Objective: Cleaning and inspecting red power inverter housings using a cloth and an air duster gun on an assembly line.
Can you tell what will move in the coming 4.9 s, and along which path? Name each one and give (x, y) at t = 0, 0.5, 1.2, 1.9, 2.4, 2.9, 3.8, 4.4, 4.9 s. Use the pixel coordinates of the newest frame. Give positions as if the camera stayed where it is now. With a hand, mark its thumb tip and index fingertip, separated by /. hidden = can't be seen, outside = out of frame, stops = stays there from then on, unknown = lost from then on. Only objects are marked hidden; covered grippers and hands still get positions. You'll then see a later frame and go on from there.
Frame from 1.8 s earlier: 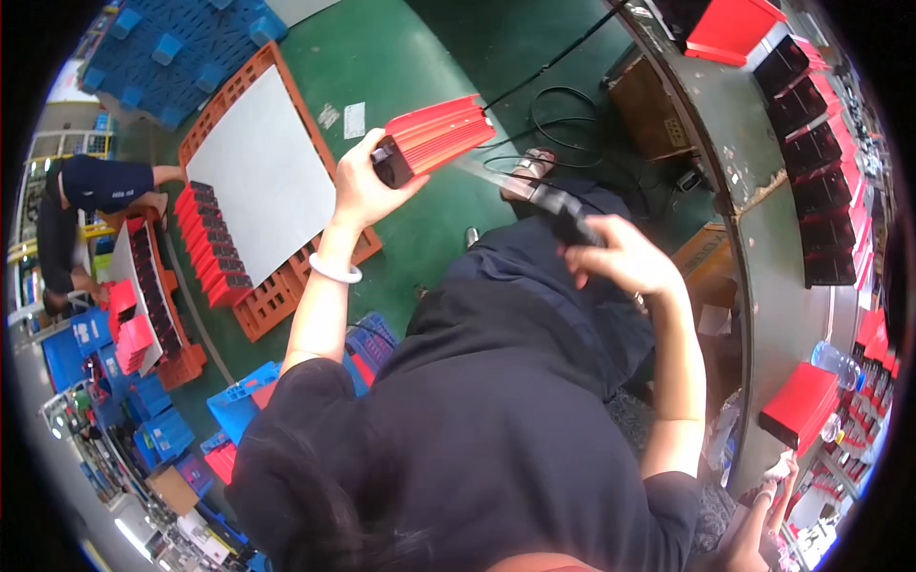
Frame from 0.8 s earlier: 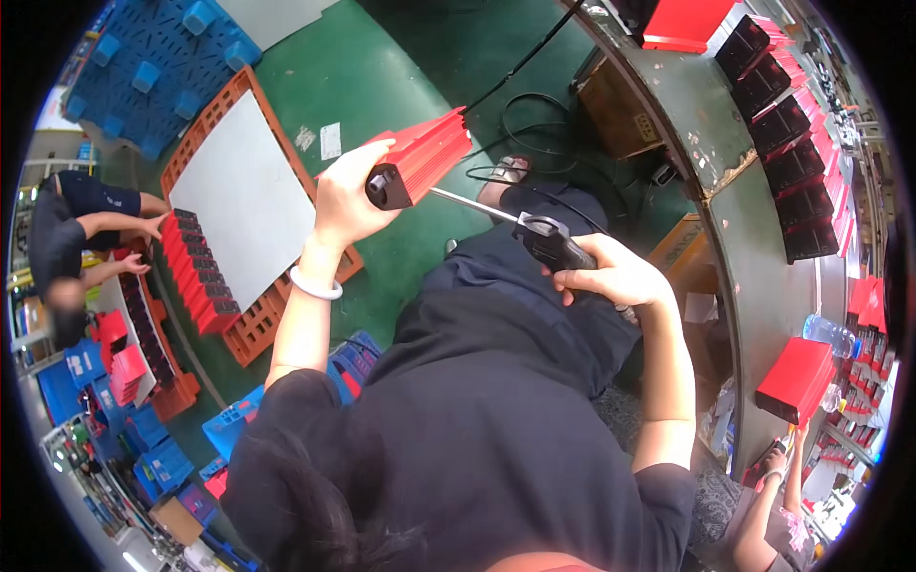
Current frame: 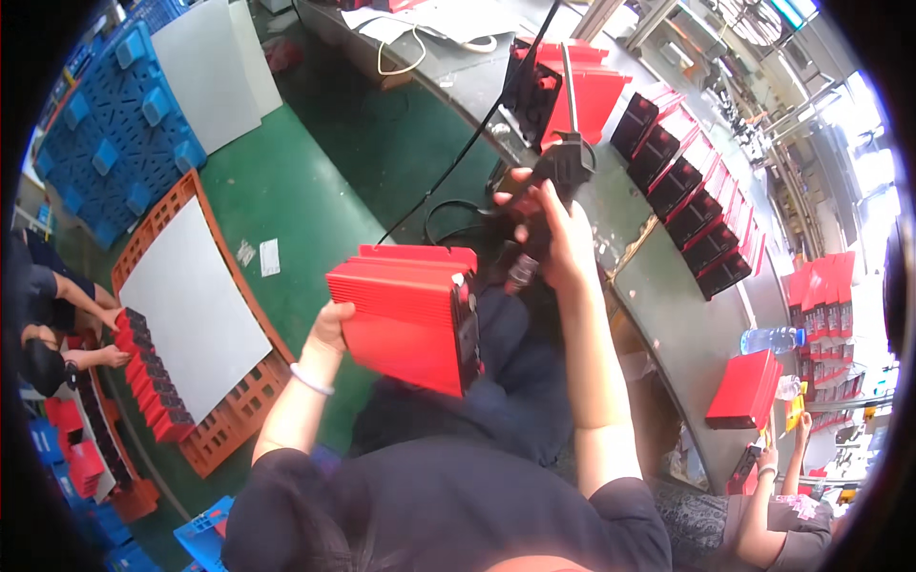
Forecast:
red power inverter: (405, 315) (404, 264) (394, 204) (435, 284) (472, 333) (479, 345) (475, 334) (486, 329) (495, 321)
black air duster gun: (563, 169) (453, 72) hidden hidden hidden hidden hidden hidden hidden
dark gray cloth: (515, 246) (432, 160) (472, 119) (498, 221) (546, 330) (505, 351) (515, 330) (533, 324) (450, 358)
left hand: (349, 307)/(374, 276) (336, 270)/(358, 226) (364, 254)/(352, 178) (413, 319)/(409, 258) (444, 351)/(449, 310) (455, 360)/(469, 326) (466, 355)/(471, 312) (462, 356)/(468, 310) (456, 343)/(462, 303)
right hand: (542, 182)/(516, 177) (430, 76)/(419, 96) (488, 68)/(486, 74) (510, 214)/(503, 198) (538, 330)/(546, 320) (509, 369)/(505, 347) (519, 345)/(524, 324) (532, 328)/(537, 312) (454, 368)/(447, 347)

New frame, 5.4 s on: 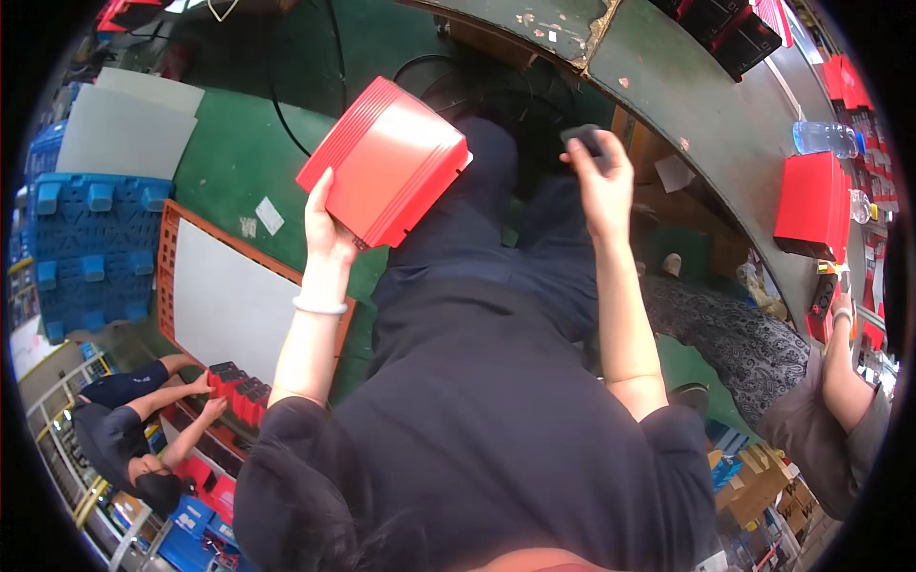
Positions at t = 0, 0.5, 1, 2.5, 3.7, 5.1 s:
red power inverter: (384, 162) (384, 164) (364, 128) (365, 144) (503, 174) (760, 203)
dark gray cloth: (584, 143) (471, 139) (412, 232) (511, 191) hidden (758, 287)
left hand: (333, 171)/(350, 155) (319, 173)/(350, 162) (295, 152)/(329, 134) (291, 167)/(332, 122) (389, 118)/(459, 136) (696, 188)/(724, 116)
right hand: (570, 141)/(575, 131) (477, 149)/(469, 129) (446, 218)/(426, 210) (518, 181)/(499, 159) (574, 168)/(544, 158) (746, 247)/(771, 261)

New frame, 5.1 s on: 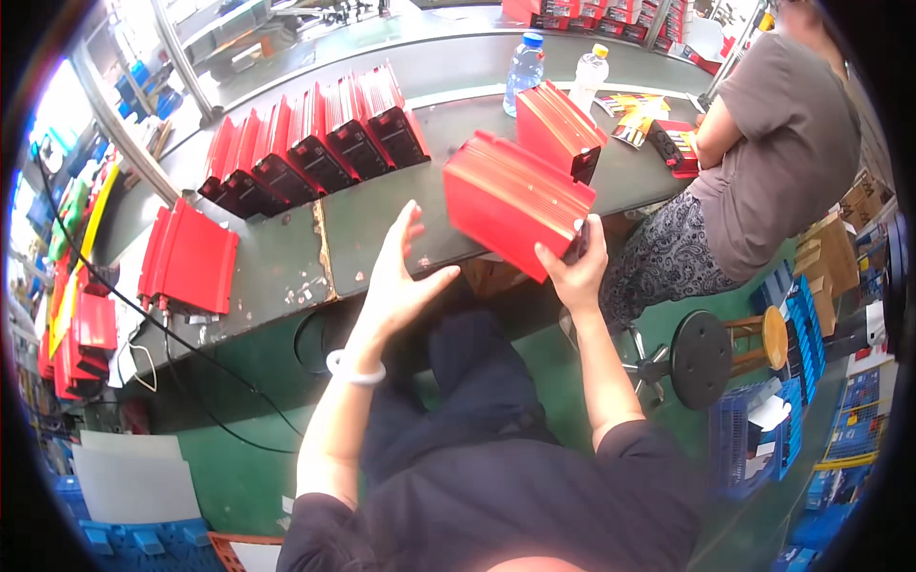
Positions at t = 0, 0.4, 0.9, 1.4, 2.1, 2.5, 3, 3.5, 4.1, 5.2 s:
red power inverter: (515, 203) (516, 146) (486, 144) stops
red power inverter: (394, 117) (394, 117) (394, 117) (394, 117) (394, 117) (394, 117) (383, 108) (416, 123) (388, 348) (336, 380)
dark gray cloth: (578, 246) (549, 189) (450, 159) (234, 263) (256, 253) (436, 120) (409, 120) (450, 133) (480, 271) (331, 351)
left hand: (451, 275)/(416, 213) (422, 331)/(407, 295) (391, 368)/(379, 346) (212, 311)/(174, 319) (202, 316)/(188, 309) (265, 362)/(255, 340) (279, 383)/(268, 364) (298, 380)/(284, 357) (380, 400)/(342, 345) (361, 410)/(326, 383)
right hand: (535, 243)/(564, 220) (516, 177)/(557, 169) (442, 153)/(457, 146) (223, 278)/(227, 260) (242, 269)/(248, 231) (402, 129)/(451, 97) (385, 137)/(420, 93) (419, 137)/(452, 122) (490, 259)/(465, 229) (341, 337)/(336, 335)

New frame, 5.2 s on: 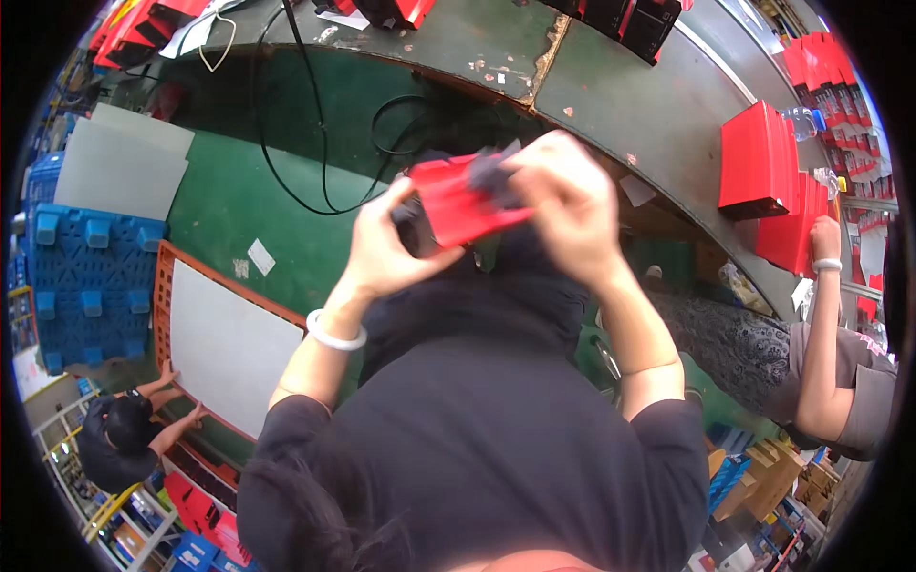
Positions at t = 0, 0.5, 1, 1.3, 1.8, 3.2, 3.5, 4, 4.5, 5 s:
red power inverter: (461, 200) (423, 144) (459, 117) (466, 99) (422, 90) (455, 60) (421, 61) (390, 61) (369, 69) (425, 49)
dark gray cloth: (494, 174) (597, 134) (569, 110) (563, 98) (509, 214) (462, 163) (461, 157) (422, 156) (476, 136) (553, 171)
left hand: (455, 247)/(437, 189) (338, 157)/(380, 137) (384, 117)/(421, 107) (388, 100)/(419, 93) (345, 105)/(384, 87) (373, 86)/(415, 75) (341, 92)/(376, 74) (317, 102)/(356, 80) (292, 111)/(331, 79) (243, 150)/(279, 87)
right hand: (520, 172)/(514, 164) (585, 129)/(595, 121) (572, 124)/(570, 103) (567, 117)/(560, 100) (538, 172)/(527, 163) (469, 157)/(455, 121) (487, 156)/(464, 137) (431, 158)/(431, 134) (480, 140)/(468, 114) (560, 144)/(550, 121)

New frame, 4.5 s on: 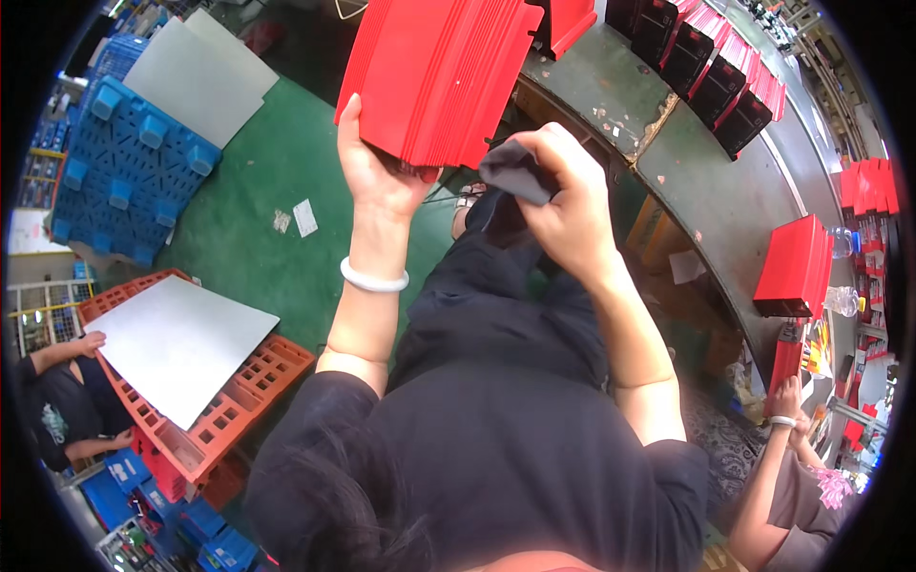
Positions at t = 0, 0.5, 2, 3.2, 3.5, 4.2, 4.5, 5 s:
red power inverter: (437, 79) (485, 76) (334, 160) (411, 77) (415, 46) (347, 20) (330, 29) (354, 4)
dark gray cloth: (515, 174) (581, 232) hidden outside outside hidden hidden hidden
left hand: (353, 97)/(400, 77) (293, 121)/(339, 74) (286, 210)/(311, 178) (367, 97)/(387, 84) (379, 56)/(393, 52) (314, 27)/(328, 31) (297, 37)/(313, 40) (324, 13)/(338, 16)
right hand: (519, 180)/(513, 151) (596, 207)/(593, 181) outside outside outside outside outside outside

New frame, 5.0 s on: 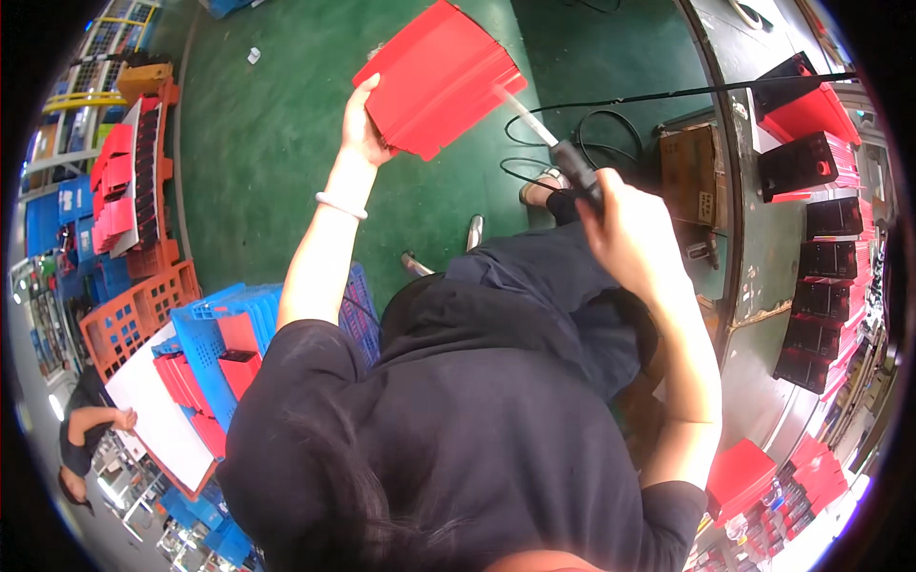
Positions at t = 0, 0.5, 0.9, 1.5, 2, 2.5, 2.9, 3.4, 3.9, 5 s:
red power inverter: (438, 80) outside (425, 41) (385, 87) (386, 95) (507, 103) (653, 212) (665, 213) (680, 238) hidden
black air duster gun: (575, 167) (606, 59) (520, 140) (461, 198) (578, 200) (765, 504) (750, 436) (755, 496) stops
dark gray cloth: hidden hidden hidden hidden hidden (719, 454) (713, 448) (702, 436) (654, 418) (655, 386)
left hand: (364, 85)/(398, 81) outside (357, 35)/(395, 39) (317, 88)/(358, 83) (324, 91)/(364, 78) (428, 65)/(496, 79) (552, 93)/(615, 139) (592, 119)/(632, 162) (624, 143)/(655, 178) unknown
right hand: (577, 215)/(592, 198) (627, 99)/(639, 89) (547, 177)/(563, 167) (493, 227)/(508, 222) (568, 237)/(582, 209) (770, 506)/(771, 489) (766, 427)/(751, 438) (740, 422)/(755, 417) (674, 371)/(695, 383) (663, 352)/(675, 357)

